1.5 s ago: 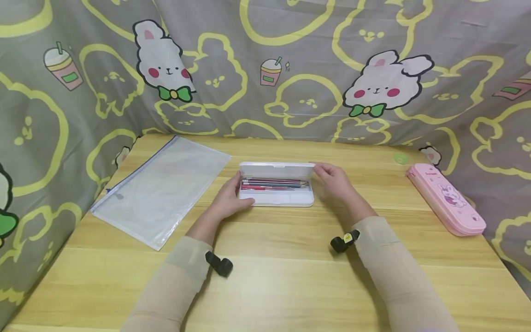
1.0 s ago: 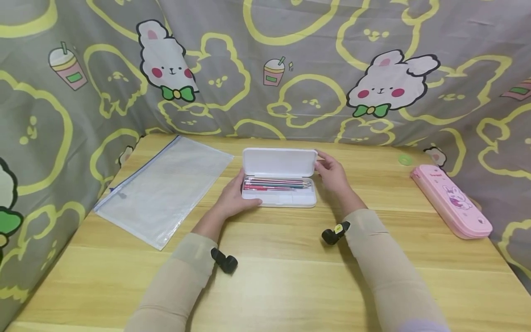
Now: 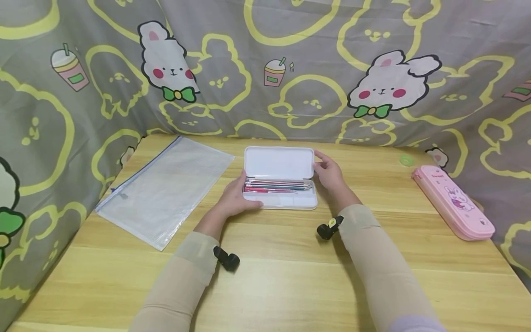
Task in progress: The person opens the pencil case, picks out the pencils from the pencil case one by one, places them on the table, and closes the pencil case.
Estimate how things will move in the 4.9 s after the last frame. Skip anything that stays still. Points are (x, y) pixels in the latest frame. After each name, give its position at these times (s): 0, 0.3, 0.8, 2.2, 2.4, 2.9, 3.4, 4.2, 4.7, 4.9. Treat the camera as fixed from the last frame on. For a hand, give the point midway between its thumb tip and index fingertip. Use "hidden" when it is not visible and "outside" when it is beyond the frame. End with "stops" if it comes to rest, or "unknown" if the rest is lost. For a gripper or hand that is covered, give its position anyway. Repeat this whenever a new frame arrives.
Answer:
red pencil: hidden hidden hidden (288, 179) (307, 179) (361, 186) (369, 193) stops
right hand: (316, 157) (315, 156) (316, 161) (316, 183) (334, 184) (387, 194) (394, 199) (376, 186) (321, 182) (308, 184)

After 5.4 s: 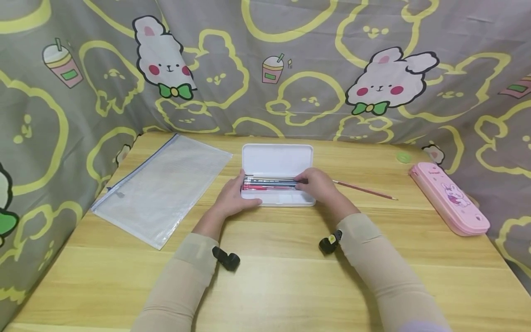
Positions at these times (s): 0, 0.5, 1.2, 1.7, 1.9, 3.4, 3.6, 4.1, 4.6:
dark patterned pencil: (278, 181) (278, 181) (308, 178) (355, 187) (360, 190) (362, 195) stops
right hand: (296, 184) (297, 183) (333, 182) (379, 194) (384, 197) (369, 188) (343, 182) (300, 183) (295, 185)

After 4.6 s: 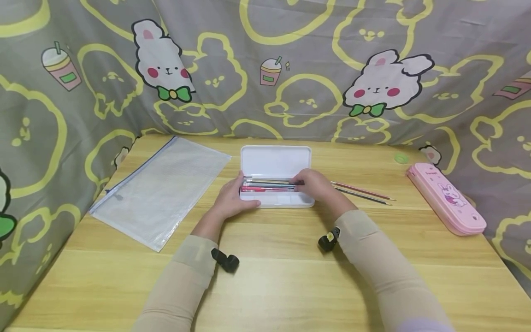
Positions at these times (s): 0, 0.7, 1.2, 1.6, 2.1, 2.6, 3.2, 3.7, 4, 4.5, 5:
teal pencil: (277, 184) (281, 180) (315, 179) (341, 186) (358, 198) (359, 200) stops
right hand: (293, 186) (301, 183) (335, 185) (364, 196) (380, 206) (377, 205) (331, 184) (299, 183) (296, 185) stops

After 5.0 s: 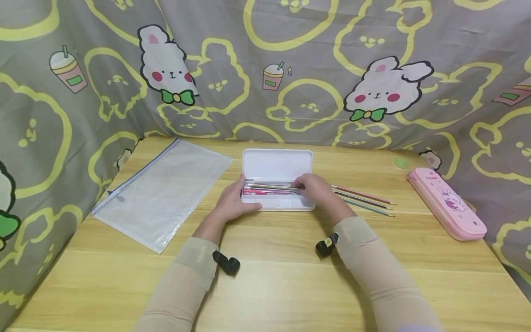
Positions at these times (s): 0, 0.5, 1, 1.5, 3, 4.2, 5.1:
yellow pencil: (277, 184) (283, 182) (329, 185) (358, 202) (363, 211) stops
right hand: (296, 190) (304, 186) (349, 192) (379, 211) (313, 186) (295, 188) (295, 187)

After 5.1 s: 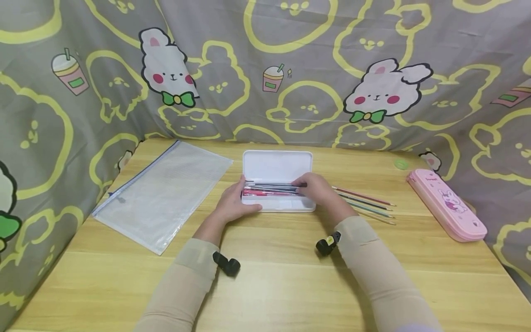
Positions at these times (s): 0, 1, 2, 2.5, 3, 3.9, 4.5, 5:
dark striped pencil: (280, 185) (346, 198) (359, 216) stops
light blue pencil: hidden (277, 189) (277, 189) (277, 189) (277, 189) (277, 189) (278, 186) (298, 184)
right hand: (295, 188) (366, 205) (379, 225) (372, 218) (322, 190) (289, 191) (290, 190) (314, 188)

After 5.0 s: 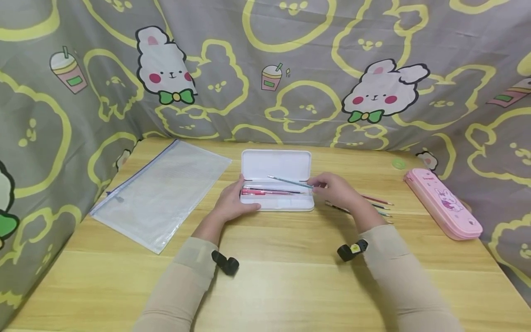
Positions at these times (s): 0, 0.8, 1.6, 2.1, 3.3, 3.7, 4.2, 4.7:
light blue pencil: (296, 183) (354, 212) (359, 222) stops
right hand: (312, 187) (367, 219) (366, 221) (327, 195) (283, 191) (282, 191) (294, 190) (292, 191)

